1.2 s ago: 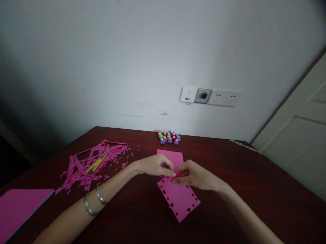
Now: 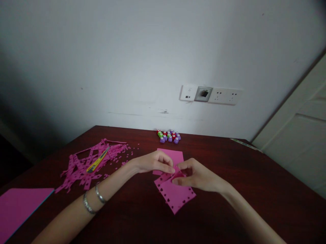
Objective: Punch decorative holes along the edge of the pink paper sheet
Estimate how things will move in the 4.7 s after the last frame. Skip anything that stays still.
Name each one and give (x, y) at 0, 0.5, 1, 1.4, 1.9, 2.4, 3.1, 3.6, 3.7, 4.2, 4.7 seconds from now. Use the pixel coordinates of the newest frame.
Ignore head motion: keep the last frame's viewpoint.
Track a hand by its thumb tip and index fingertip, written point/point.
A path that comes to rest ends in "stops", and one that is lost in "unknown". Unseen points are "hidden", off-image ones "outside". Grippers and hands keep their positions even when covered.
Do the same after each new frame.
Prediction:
small pink paper sheet: (175, 190) (180, 182) (181, 185) (177, 179) (175, 184) (174, 189) (176, 178) (179, 168) (179, 168) (178, 176) (180, 177)
left hand: (175, 174)/(170, 176) (173, 169)/(169, 172) (173, 170)/(171, 172) (171, 169)/(168, 170) (174, 172)/(169, 174) (175, 168)/(169, 172) (173, 171)/(169, 173) (168, 165)/(167, 165) (168, 161)/(167, 162) (175, 168)/(173, 170) (172, 167)/(171, 166)
right hand: (174, 183)/(174, 186) (174, 176)/(175, 177) (174, 176)/(175, 177) (177, 174)/(174, 169) (174, 177)/(178, 182) (174, 176)/(178, 179) (177, 177)/(175, 174) (179, 163)/(182, 160) (179, 166)/(182, 160) (174, 174)/(174, 168) (176, 171)/(176, 165)

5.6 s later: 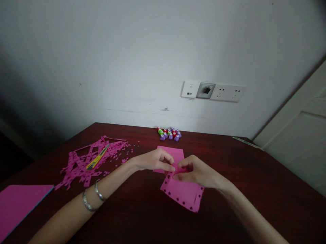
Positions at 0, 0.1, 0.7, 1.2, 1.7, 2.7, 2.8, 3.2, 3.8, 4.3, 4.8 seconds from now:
small pink paper sheet: (183, 190) (183, 189) (186, 191) (182, 189) (182, 191) (184, 184) (185, 184) (187, 180) (189, 187) (181, 166) (181, 174)
left hand: (176, 172)/(173, 174) (176, 173)/(173, 174) (175, 167)/(174, 169) (177, 170)/(175, 172) (175, 174)/(174, 173) (176, 165)/(174, 166) (176, 165)/(174, 166) (175, 167)/(173, 168) (173, 166)/(171, 168) (174, 160)/(169, 164) (173, 167)/(170, 169)
right hand: (174, 177)/(173, 180) (174, 179)/(173, 181) (176, 177)/(182, 182) (173, 177)/(175, 182) (174, 183)/(178, 188) (176, 174)/(174, 175) (176, 175)/(175, 175) (177, 172)/(178, 174) (177, 174)/(178, 177) (178, 159)/(178, 156) (175, 167)/(176, 166)

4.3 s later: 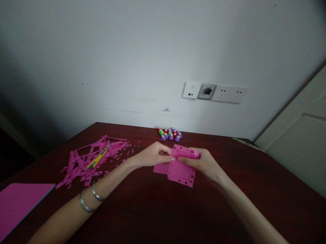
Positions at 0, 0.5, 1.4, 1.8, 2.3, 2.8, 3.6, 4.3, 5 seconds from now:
small pink paper sheet: (182, 167) (182, 175) (182, 157) (184, 152) (186, 150) (184, 153) (174, 163) stops
left hand: (175, 161)/(170, 165) (175, 168)/(171, 170) (174, 159)/(171, 162) (175, 165)/(171, 167) (174, 156)/(172, 162) (173, 156)/(177, 154) (175, 162)/(177, 161) (174, 163)/(173, 163) (175, 163)/(174, 162)
right hand: (179, 159)/(179, 157) (176, 168)/(177, 166) (180, 161)/(179, 158) (182, 155)/(181, 154) (183, 153)/(183, 154) (180, 156)/(180, 155) (185, 153)/(184, 161) (186, 153)/(184, 156) (188, 152)/(187, 157)

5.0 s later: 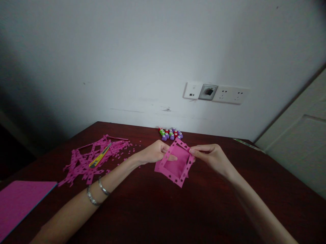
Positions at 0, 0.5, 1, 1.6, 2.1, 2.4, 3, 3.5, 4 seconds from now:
small pink paper sheet: (177, 163) (172, 150) (172, 146) (170, 150) (170, 168) (168, 166) (167, 175) (167, 182) (169, 182)
pink hole-punched paper border: hidden hidden hidden (181, 161) (178, 183) (186, 180) (191, 191) (194, 188) (195, 190)
left hand: (177, 163)/(175, 162) (174, 149)/(174, 148) (172, 146)/(171, 146) unknown
right hand: (190, 151)/(188, 157) (186, 160)/(181, 151) (179, 161)/(178, 165) (186, 167)/(186, 171) (180, 167)/(176, 163) (185, 168)/(184, 171) (185, 174)/(183, 176) (183, 167)/(182, 175) (183, 166)/(182, 174)

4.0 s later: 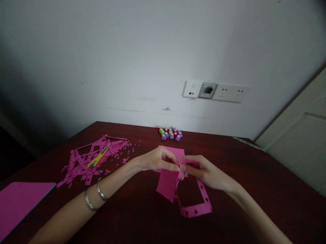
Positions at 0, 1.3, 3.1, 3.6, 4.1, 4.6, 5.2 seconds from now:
small pink paper sheet: (168, 183) (164, 161) (172, 163) (172, 163) (172, 163) (172, 159) (171, 159)
pink hole-punched paper border: (194, 191) (207, 173) (157, 143) (96, 154) hidden hidden hidden
left hand: (180, 171)/(179, 173) (169, 149)/(168, 152) (154, 138)/(155, 138) (111, 137)/(108, 135) (141, 135)/(142, 136) (165, 150)/(166, 149) (167, 157)/(168, 153)
right hand: (181, 167)/(181, 175) (197, 154)/(194, 161) (189, 159)/(183, 142) (187, 162)/(181, 153) (193, 154)/(190, 152) (191, 155)/(188, 153) (180, 168)/(180, 156)

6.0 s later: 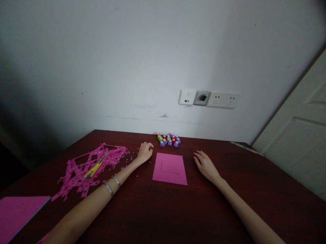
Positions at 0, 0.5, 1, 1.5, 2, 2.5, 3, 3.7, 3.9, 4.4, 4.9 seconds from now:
small purple craft punch: (162, 144) (162, 144) (162, 144) (162, 144) (162, 144) (162, 143) (164, 142) (169, 159) (172, 162) (174, 164) (186, 161)
left hand: (150, 149)/(153, 148) (148, 148)/(147, 144) (148, 148)/(146, 144) unknown
right hand: (195, 158)/(193, 154) (202, 160)/(201, 155) (202, 160)/(201, 155) (202, 160)/(202, 155) (202, 160)/(202, 155) (202, 160)/(202, 155) (202, 160)/(202, 155) (191, 158)/(189, 155) (177, 168)/(176, 160) (176, 170)/(174, 162) (186, 166)/(187, 162)

